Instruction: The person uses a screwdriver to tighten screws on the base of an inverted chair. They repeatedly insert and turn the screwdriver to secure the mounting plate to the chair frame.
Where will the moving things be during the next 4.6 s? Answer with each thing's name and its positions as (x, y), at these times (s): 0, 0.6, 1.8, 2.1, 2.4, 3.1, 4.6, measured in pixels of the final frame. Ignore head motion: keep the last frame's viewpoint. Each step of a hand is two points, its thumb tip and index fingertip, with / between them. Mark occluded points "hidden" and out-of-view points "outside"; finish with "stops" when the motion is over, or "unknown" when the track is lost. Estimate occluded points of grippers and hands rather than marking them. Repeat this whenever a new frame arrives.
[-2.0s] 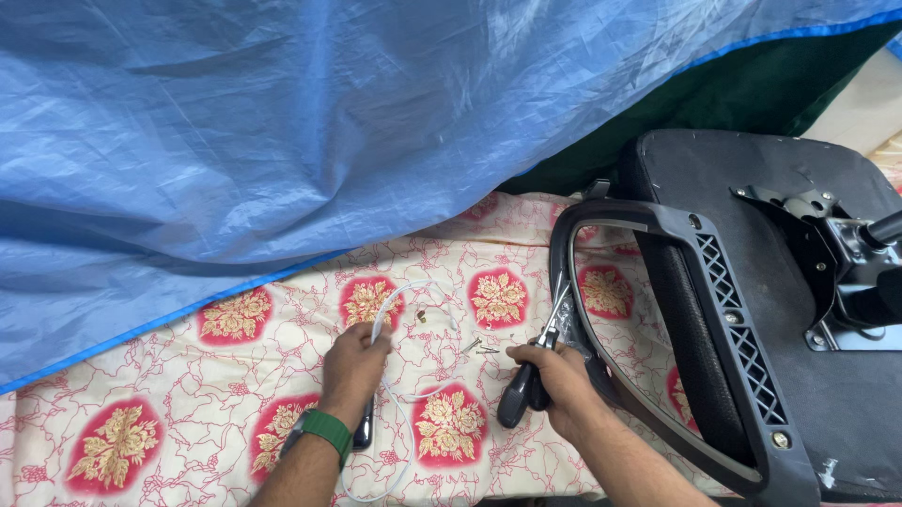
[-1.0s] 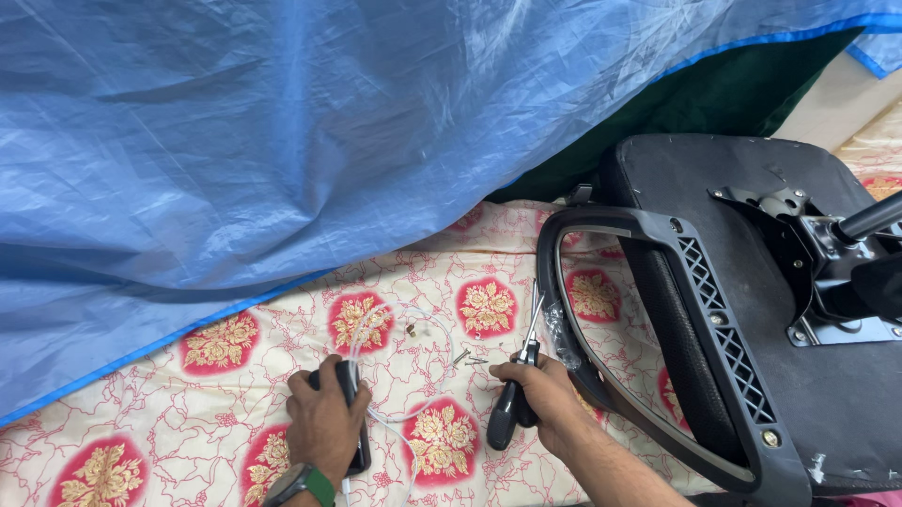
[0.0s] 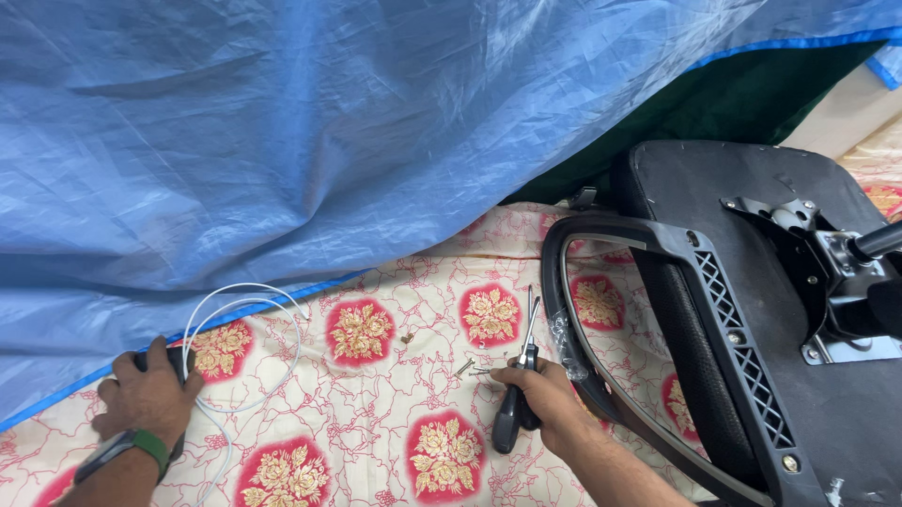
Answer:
black power bank with white cable: (166, 394) (186, 403) stops
screwdriver with textured black handle: (514, 390) (524, 390) (466, 359) (474, 354) (433, 324) (442, 349) (470, 362)
screwdriver with glossy black handle: (530, 361) (538, 351) (550, 362) (552, 357) (554, 355) (556, 362) (729, 254)
left hand: (204, 375)/(159, 340) (520, 347)/(501, 336) (458, 379)/(450, 351) (472, 379)/(457, 349) (433, 337)/(418, 316) (444, 367)/(428, 341) (677, 266)/(615, 275)
right hand: (497, 374)/(507, 368) (513, 356)/(510, 360) (542, 373)/(540, 381) (542, 366)/(538, 374) (543, 364)/(541, 372) (545, 370)/(542, 380) (756, 279)/(746, 255)

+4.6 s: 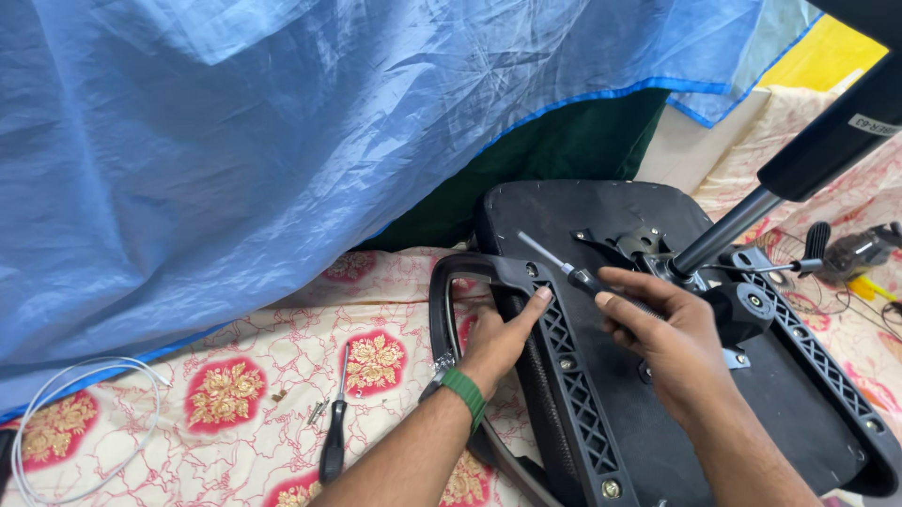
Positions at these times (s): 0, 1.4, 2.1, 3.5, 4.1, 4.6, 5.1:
screwdriver with glossy black handle: (584, 279) (678, 252) (762, 273) (742, 283) (687, 292) (679, 287) (671, 291)
left hand: (546, 294)/(507, 306) (549, 275)/(486, 295) (526, 278)/(484, 291) (586, 333)/(589, 320) (596, 344)/(590, 326) (622, 366)/(606, 354) (614, 363)/(599, 354)
right hand: (604, 302)/(602, 278) (707, 226)/(720, 215) (799, 241)/(797, 231) (743, 267)/(759, 222) (683, 283)/(685, 234) (672, 290)/(671, 234) (660, 299)/(658, 241)

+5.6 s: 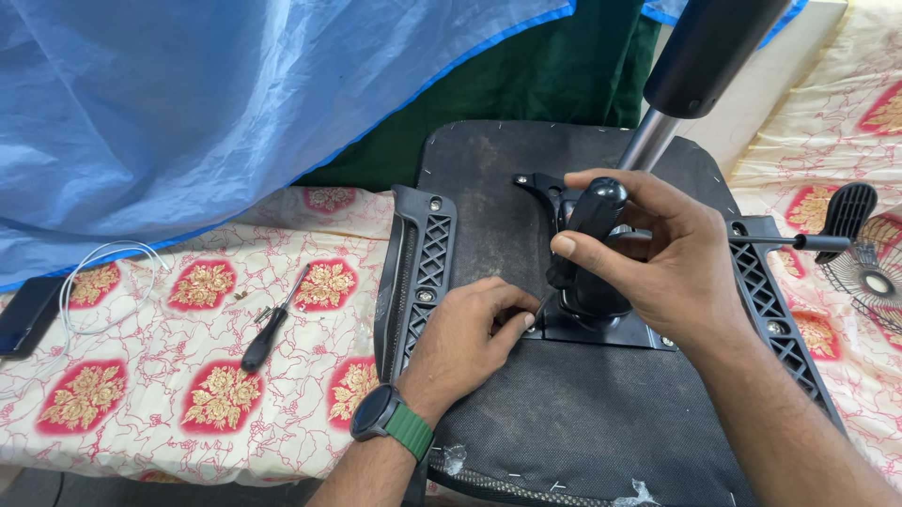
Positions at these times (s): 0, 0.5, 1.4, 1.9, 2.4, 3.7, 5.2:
right hand: (563, 246)/(574, 185) (554, 259)/(569, 205) (577, 229)/(589, 188) (574, 230)/(586, 187) (581, 230)/(570, 197) (571, 246)/(556, 193) (568, 247)/(603, 211)

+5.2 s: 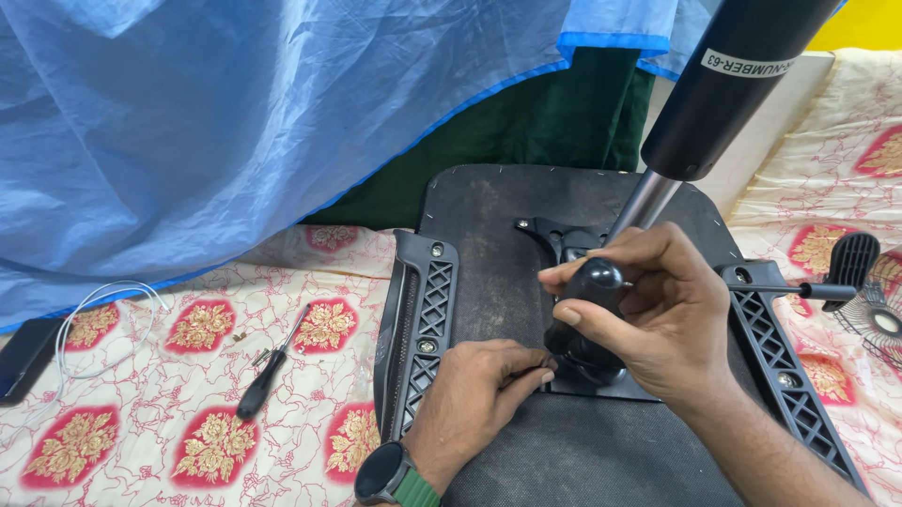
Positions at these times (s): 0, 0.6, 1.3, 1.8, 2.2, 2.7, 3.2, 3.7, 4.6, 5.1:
screwdriver with glossy black handle: (581, 303) (563, 301) (573, 307) (582, 320) (586, 319) (575, 317) (572, 284) (427, 337) (306, 382) (310, 354)
left hand: (550, 376)/(550, 363) (547, 369)/(550, 360) (548, 370)/(547, 353) (541, 372)/(546, 358) (522, 364)/(543, 347) (540, 378)/(544, 356) (519, 336)/(525, 320) (438, 281)/(429, 244) (370, 361)/(371, 337) (365, 371)/(364, 351)
right hand: (570, 300)/(605, 266) (586, 302)/(548, 263) (597, 286)/(601, 249) (607, 288)/(590, 253) (630, 276)/(578, 246) (597, 285)/(576, 251) (625, 249)/(621, 198) (489, 339)/(500, 288) (336, 453)/(342, 425) (327, 463)/(342, 438)

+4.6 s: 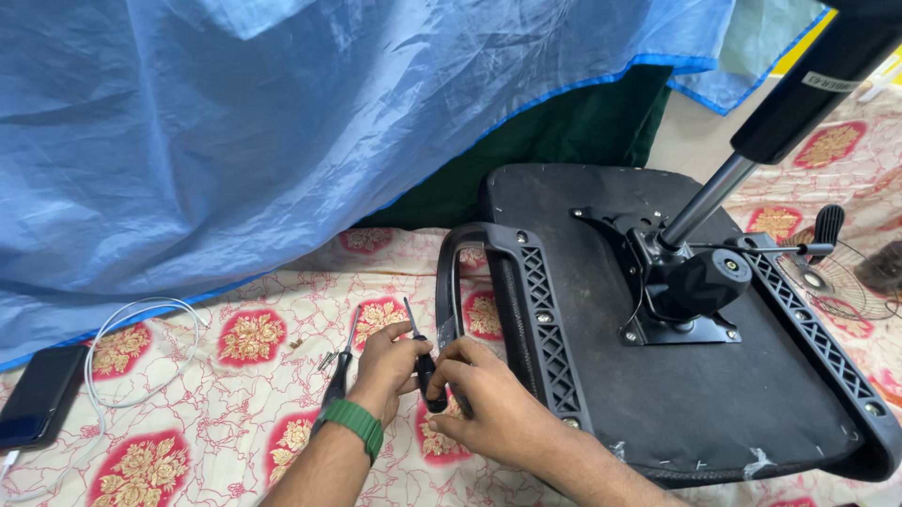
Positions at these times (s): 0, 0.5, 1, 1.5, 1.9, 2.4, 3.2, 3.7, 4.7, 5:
screwdriver with textured black handle: (342, 363) (342, 363) (349, 344) (430, 308) (686, 300) (784, 295) (787, 290) (793, 287) (795, 295) (804, 287)
screwdriver with glossy black handle: (424, 361) (387, 339) (415, 380) stops
left hand: (425, 346)/(415, 324) (402, 359)/(398, 339) (356, 374)/(344, 351) (440, 309)/(421, 285) (654, 269)/(606, 245) (628, 323)/(632, 304) (602, 353)/(611, 338) (599, 351)/(611, 337) (626, 352)/(622, 339) (615, 355)/(618, 343)
right hand: (440, 428)/(439, 402) (420, 441)/(421, 419) (422, 426)/(429, 408) (475, 359)/(467, 288) (603, 324)/(604, 283) (676, 290)/(736, 180) (665, 283)/(696, 188) (664, 288)/(689, 197) (676, 276)/(687, 219) (685, 275)/(698, 223)

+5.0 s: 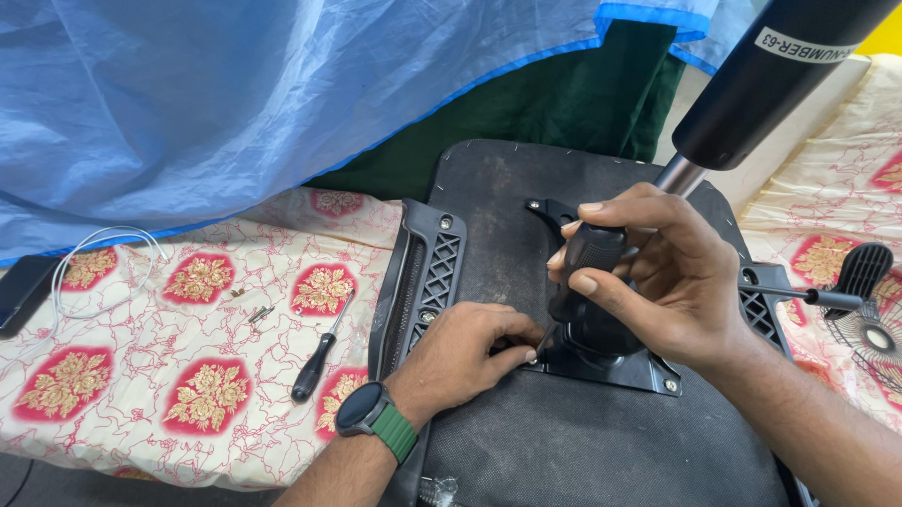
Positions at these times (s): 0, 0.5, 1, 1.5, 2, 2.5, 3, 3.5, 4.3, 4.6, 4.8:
right hand: (583, 271)/(590, 211) (600, 270)/(583, 216) (583, 265)/(588, 207) (593, 282)/(586, 225) (590, 273)/(588, 217) (620, 272)/(589, 215) (620, 251)/(594, 198) (648, 250)/(619, 200) (597, 250)/(594, 208) (635, 243)/(612, 206) (598, 251)/(595, 204)

